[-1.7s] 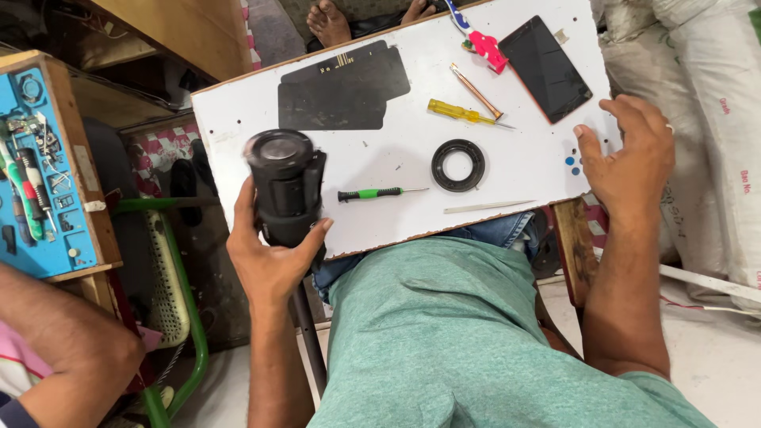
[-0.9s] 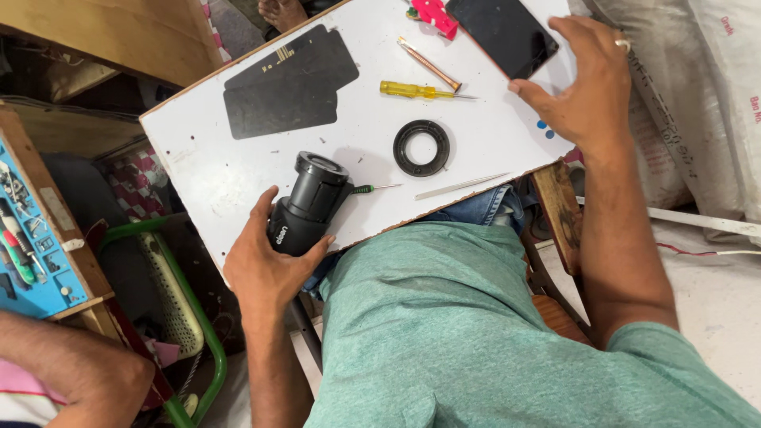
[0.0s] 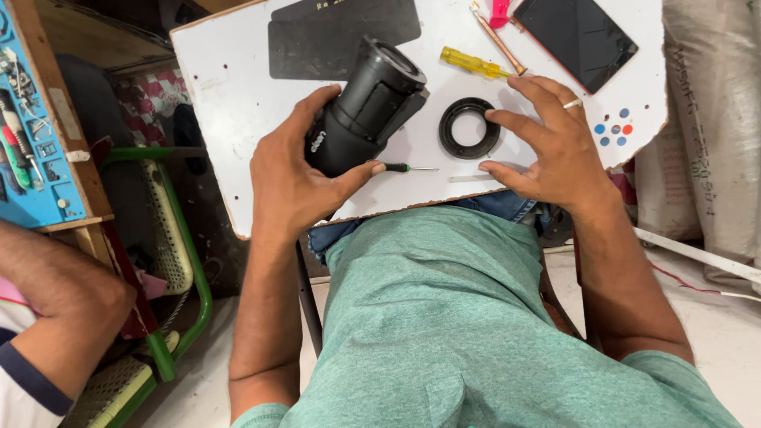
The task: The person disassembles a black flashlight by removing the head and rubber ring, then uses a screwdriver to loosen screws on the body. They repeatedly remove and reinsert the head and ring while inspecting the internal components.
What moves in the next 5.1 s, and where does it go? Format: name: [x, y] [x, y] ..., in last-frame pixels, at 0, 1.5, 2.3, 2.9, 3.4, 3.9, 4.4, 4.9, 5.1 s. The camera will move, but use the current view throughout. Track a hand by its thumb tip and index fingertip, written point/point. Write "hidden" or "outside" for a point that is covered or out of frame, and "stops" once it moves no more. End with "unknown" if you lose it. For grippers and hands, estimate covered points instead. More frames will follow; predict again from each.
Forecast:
black cylindrical flashlight body: [360, 113] [377, 200] [368, 205] [381, 239] [423, 243] [349, 315] [306, 345] [280, 343] [291, 335]
black rubber ring: [468, 128] [478, 124] [431, 159] [434, 135] [459, 119] [420, 174] [433, 169] [440, 132] [443, 130]
left hand: [379, 170]/[335, 90] [383, 250]/[346, 167] [373, 265]/[348, 179] [374, 256]/[385, 188] [417, 260]/[409, 169] [374, 334]/[303, 193] [349, 360]/[263, 215] [311, 353]/[252, 214] [317, 344]/[268, 207]
right hand: [484, 170]/[492, 121] [488, 173]/[521, 78] [438, 221]/[414, 133] [472, 185]/[422, 129] [522, 266]/[437, 127] [370, 311]/[331, 215] [364, 336]/[315, 217] [371, 254]/[326, 191] [378, 242]/[331, 190]

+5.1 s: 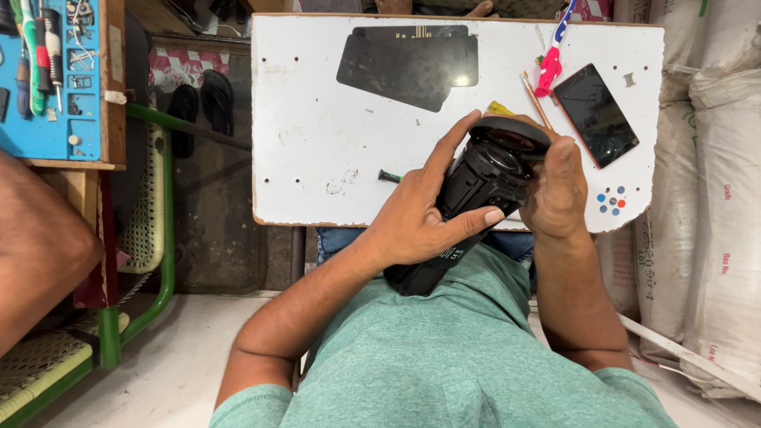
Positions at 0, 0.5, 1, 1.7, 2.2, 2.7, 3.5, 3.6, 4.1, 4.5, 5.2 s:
black cylindrical flashlight body: [461, 214] [450, 213] [432, 216] [429, 222] [447, 236] [511, 256] [528, 277] [534, 282] [555, 265] [480, 216] [460, 204]
black rubber ring: [510, 134] [491, 155] [472, 159] [466, 166] [482, 185] [553, 242] [543, 272] [548, 273] [576, 242] [464, 168] [401, 145]
left hand: [496, 215]/[471, 112] [483, 206]/[457, 106] [469, 213]/[436, 111] [467, 218]/[439, 122] [475, 180]/[494, 182] [548, 275]/[535, 219] [544, 303]/[538, 239] [549, 305]/[543, 237] [572, 267]/[565, 233] [414, 174]/[496, 131] [431, 192]/[415, 105]
right hand: [571, 141]/[496, 121] [537, 180]/[490, 146] [514, 176]/[481, 159] [498, 187]/[472, 166] [496, 260]/[486, 186] [571, 202]/[510, 188] [548, 229]/[515, 236] [554, 230]/[522, 237] [599, 192]/[535, 201] [489, 303]/[476, 174] [488, 267]/[485, 166]

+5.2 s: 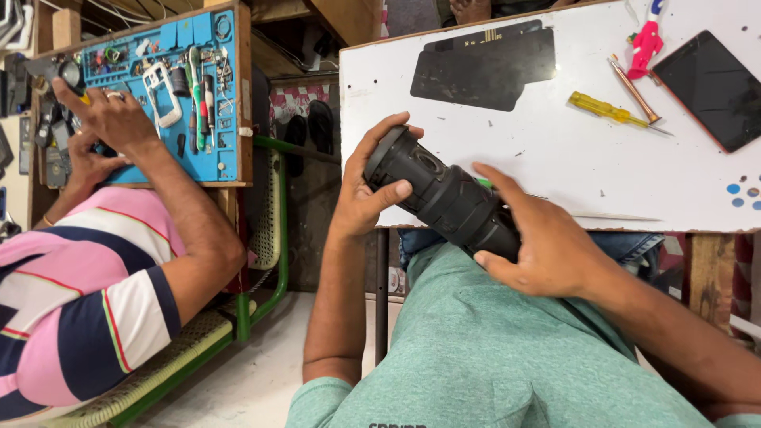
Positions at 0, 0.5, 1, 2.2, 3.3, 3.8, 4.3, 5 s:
black cylindrical flashlight body: [449, 202] [540, 184] [509, 198] [495, 181] [532, 142] [527, 143] [510, 151] [508, 147]
black rubber ring: [385, 155] [427, 177] [403, 201] [399, 189] [436, 160] [430, 157] [415, 154] [416, 142]
left hand: [407, 192]/[402, 120] [386, 206]/[392, 122] [354, 207]/[399, 91] [360, 190]/[401, 104] [458, 196]/[446, 132] [453, 194]/[442, 125] [426, 179]/[430, 125] [431, 171]/[421, 113]
right hand: [487, 263]/[483, 167] [611, 202]/[637, 164] [582, 220]/[609, 170] [555, 175]/[584, 139] [627, 107]/[606, 99] [618, 112]/[599, 104] [585, 140]/[591, 115] [564, 142]/[585, 121]

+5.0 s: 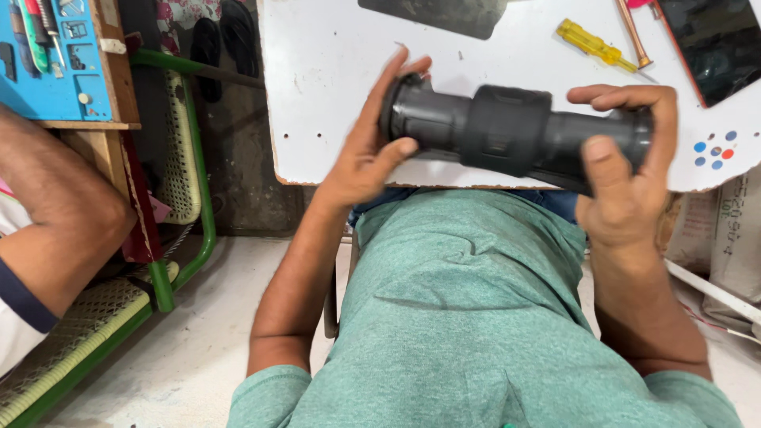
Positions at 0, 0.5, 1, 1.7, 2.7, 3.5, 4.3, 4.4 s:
black cylindrical flashlight body: [514, 131] [510, 119] [528, 116] [562, 118] [560, 133] [563, 156] [529, 162] [529, 153]
black rubber ring: [395, 109] [391, 123] [441, 129] [527, 153] [513, 161] [449, 173] [416, 152] [417, 141]
left hand: [415, 151]/[401, 69] [434, 185]/[402, 65] [419, 162]/[435, 87] [509, 219]/[508, 97] [515, 230]/[495, 102] [467, 208]/[460, 124] [426, 206]/[426, 100] [432, 198]/[423, 92]
right hand: [592, 140]/[608, 107] [662, 114]/[597, 55] [688, 72]/[574, 116] [655, 72]/[564, 86] [695, 67]/[576, 95] [677, 137]/[636, 106] [614, 178]/[625, 87] [620, 157]/[612, 83]

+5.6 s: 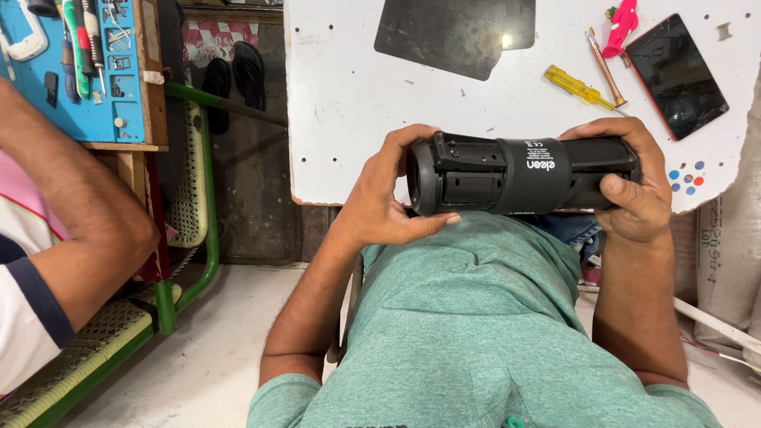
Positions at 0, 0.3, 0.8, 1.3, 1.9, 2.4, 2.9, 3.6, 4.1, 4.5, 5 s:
black cylindrical flashlight body: [527, 176] [524, 181] [516, 181] [520, 181] [525, 187] [528, 171] [454, 166] [464, 181] [461, 182] [453, 174] [494, 184]
black rubber ring: [421, 178] [423, 195] [414, 189] [417, 189] [425, 200] [434, 159] [406, 86] [476, 98] [474, 100] [457, 87] [539, 115]
left hand: [455, 220]/[434, 126] [456, 233]/[461, 154] [452, 222]/[448, 148] [456, 225]/[454, 145] [460, 242]/[464, 170] [457, 219]/[415, 92] [437, 133]/[392, 65] [491, 177]/[445, 68] [478, 167]/[453, 72] [460, 170]/[442, 62] [521, 199]/[505, 58]
right hand: [610, 179]/[586, 137] [607, 177]/[580, 139] [600, 172]/[568, 144] [606, 178]/[578, 143] [617, 179]/[586, 145] [621, 197]/[611, 145] [496, 246]/[514, 176] [494, 137]/[530, 107] [479, 131]/[513, 117] [507, 125]/[518, 94] [577, 183]/[537, 94]

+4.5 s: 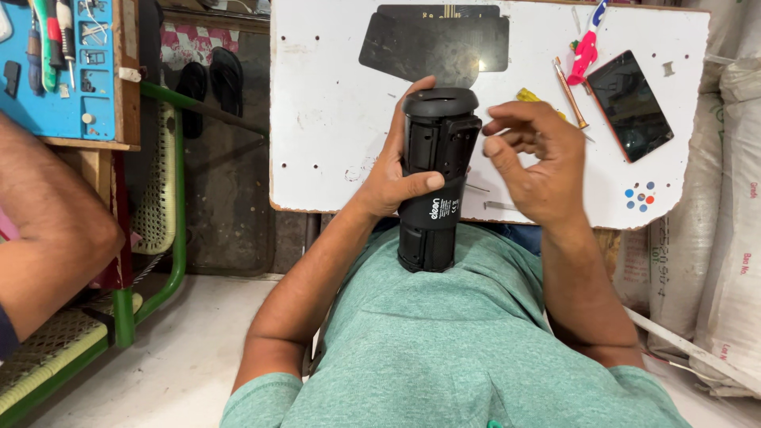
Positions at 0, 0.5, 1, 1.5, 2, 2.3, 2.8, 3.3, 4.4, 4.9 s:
black cylindrical flashlight body: [434, 184] [474, 193] [474, 203] [485, 202] [493, 200] [491, 199] [470, 197] [452, 188] [424, 187] [347, 182]
black rubber ring: [440, 102] [516, 131] [518, 159] [517, 161] [516, 163] [514, 160] [507, 142] [477, 111] [426, 106] [317, 103]
left hand: [442, 180]/[426, 79] [499, 208]/[485, 78] [505, 230]/[507, 123] [522, 239]/[484, 107] [524, 224]/[493, 119] [525, 223]/[493, 118] [511, 214]/[484, 102] [471, 167]/[466, 88] [407, 162]/[434, 84] [299, 158]/[334, 91]
right hand: [485, 140]/[495, 112] [550, 193]/[514, 112] [530, 224]/[515, 154] [555, 218]/[532, 174] [558, 208]/[540, 176] [555, 204]/[535, 169] [545, 193]/[527, 146] [498, 139]/[490, 97] [485, 184]/[491, 155] [492, 184]/[486, 160]

